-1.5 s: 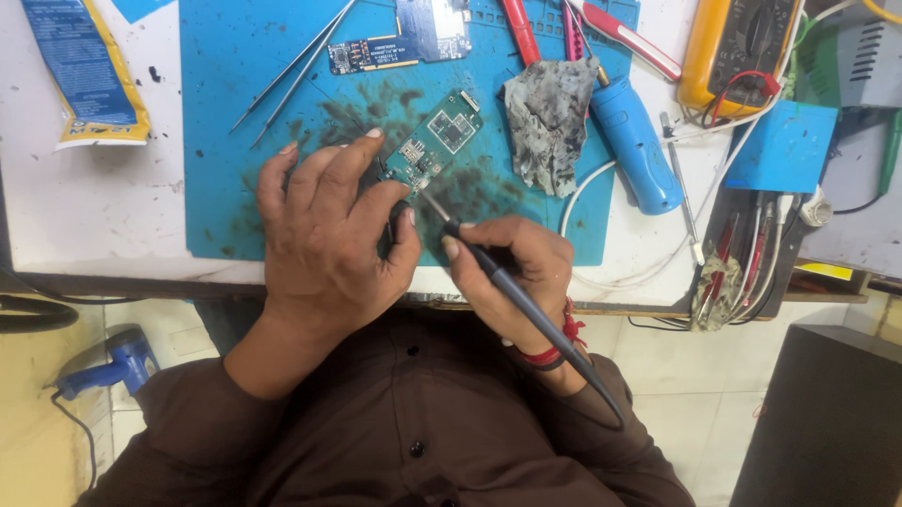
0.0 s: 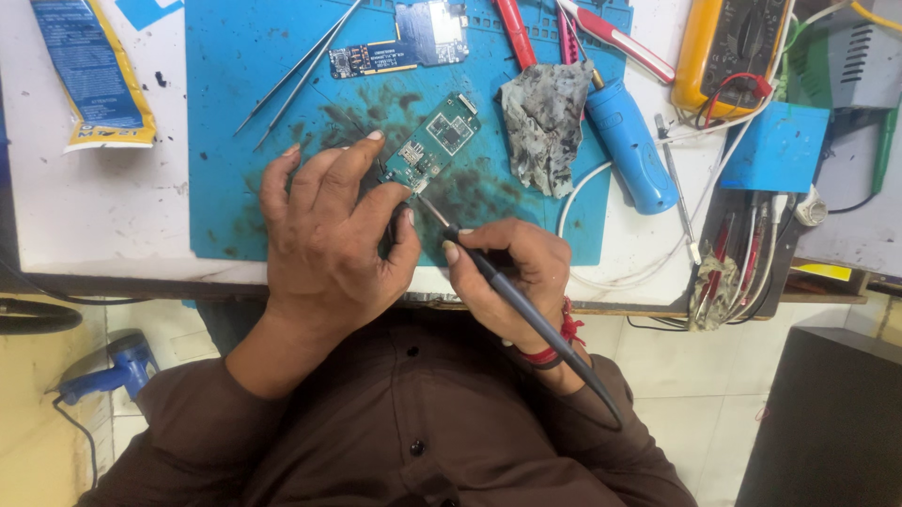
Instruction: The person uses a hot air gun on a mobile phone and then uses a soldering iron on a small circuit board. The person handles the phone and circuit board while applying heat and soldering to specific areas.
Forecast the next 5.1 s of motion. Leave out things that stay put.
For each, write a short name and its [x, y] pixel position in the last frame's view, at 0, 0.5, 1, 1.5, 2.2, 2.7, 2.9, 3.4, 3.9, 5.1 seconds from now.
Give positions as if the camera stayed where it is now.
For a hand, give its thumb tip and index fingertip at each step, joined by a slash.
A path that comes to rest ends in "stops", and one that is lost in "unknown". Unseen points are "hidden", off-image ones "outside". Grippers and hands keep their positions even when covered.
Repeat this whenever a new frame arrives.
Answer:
grey soldering iron: [505, 286] [506, 286] [507, 284] [506, 280] [506, 281] [533, 273] [558, 273] [523, 269] [514, 253] [516, 258]
green circuit board: [433, 144] [434, 143] [435, 143] [433, 145] [433, 143] [434, 157] [440, 158] [417, 160] stops
left hand: [405, 215]/[397, 193] [407, 215]/[398, 193] [407, 214]/[401, 194] [405, 214]/[399, 193] [408, 214]/[400, 193] [416, 229]/[414, 191] [436, 227]/[441, 135] [440, 225]/[408, 97] [432, 223]/[401, 119] [432, 219]/[406, 191]
right hand: [456, 243]/[469, 235] [455, 245]/[471, 235] [455, 242]/[470, 232] [454, 236]/[471, 228] [459, 237]/[474, 227] [497, 229]/[513, 221] [526, 227]/[544, 218] [482, 232]/[496, 221] [466, 217]/[480, 209] [468, 222]/[484, 219]

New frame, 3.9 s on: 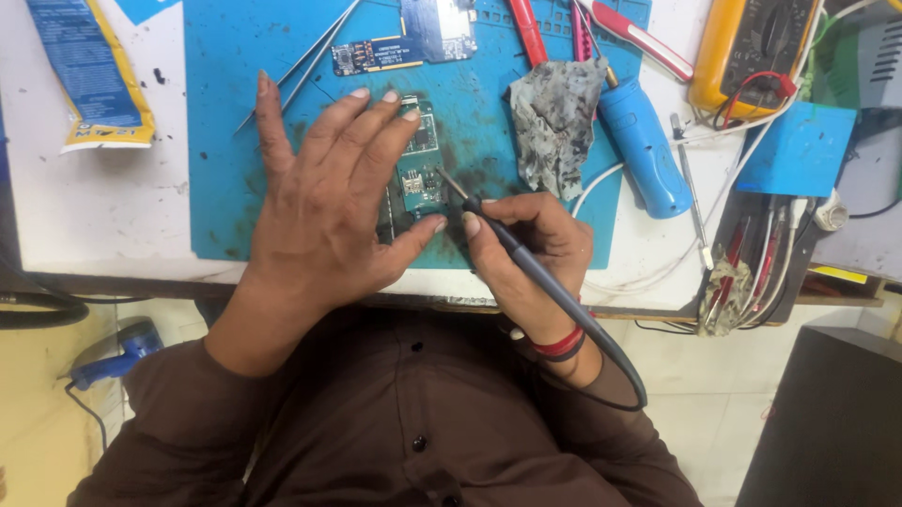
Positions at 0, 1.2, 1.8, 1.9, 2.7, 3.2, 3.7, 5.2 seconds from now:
left hand: [437, 224]/[406, 119] [437, 221]/[411, 192] stops

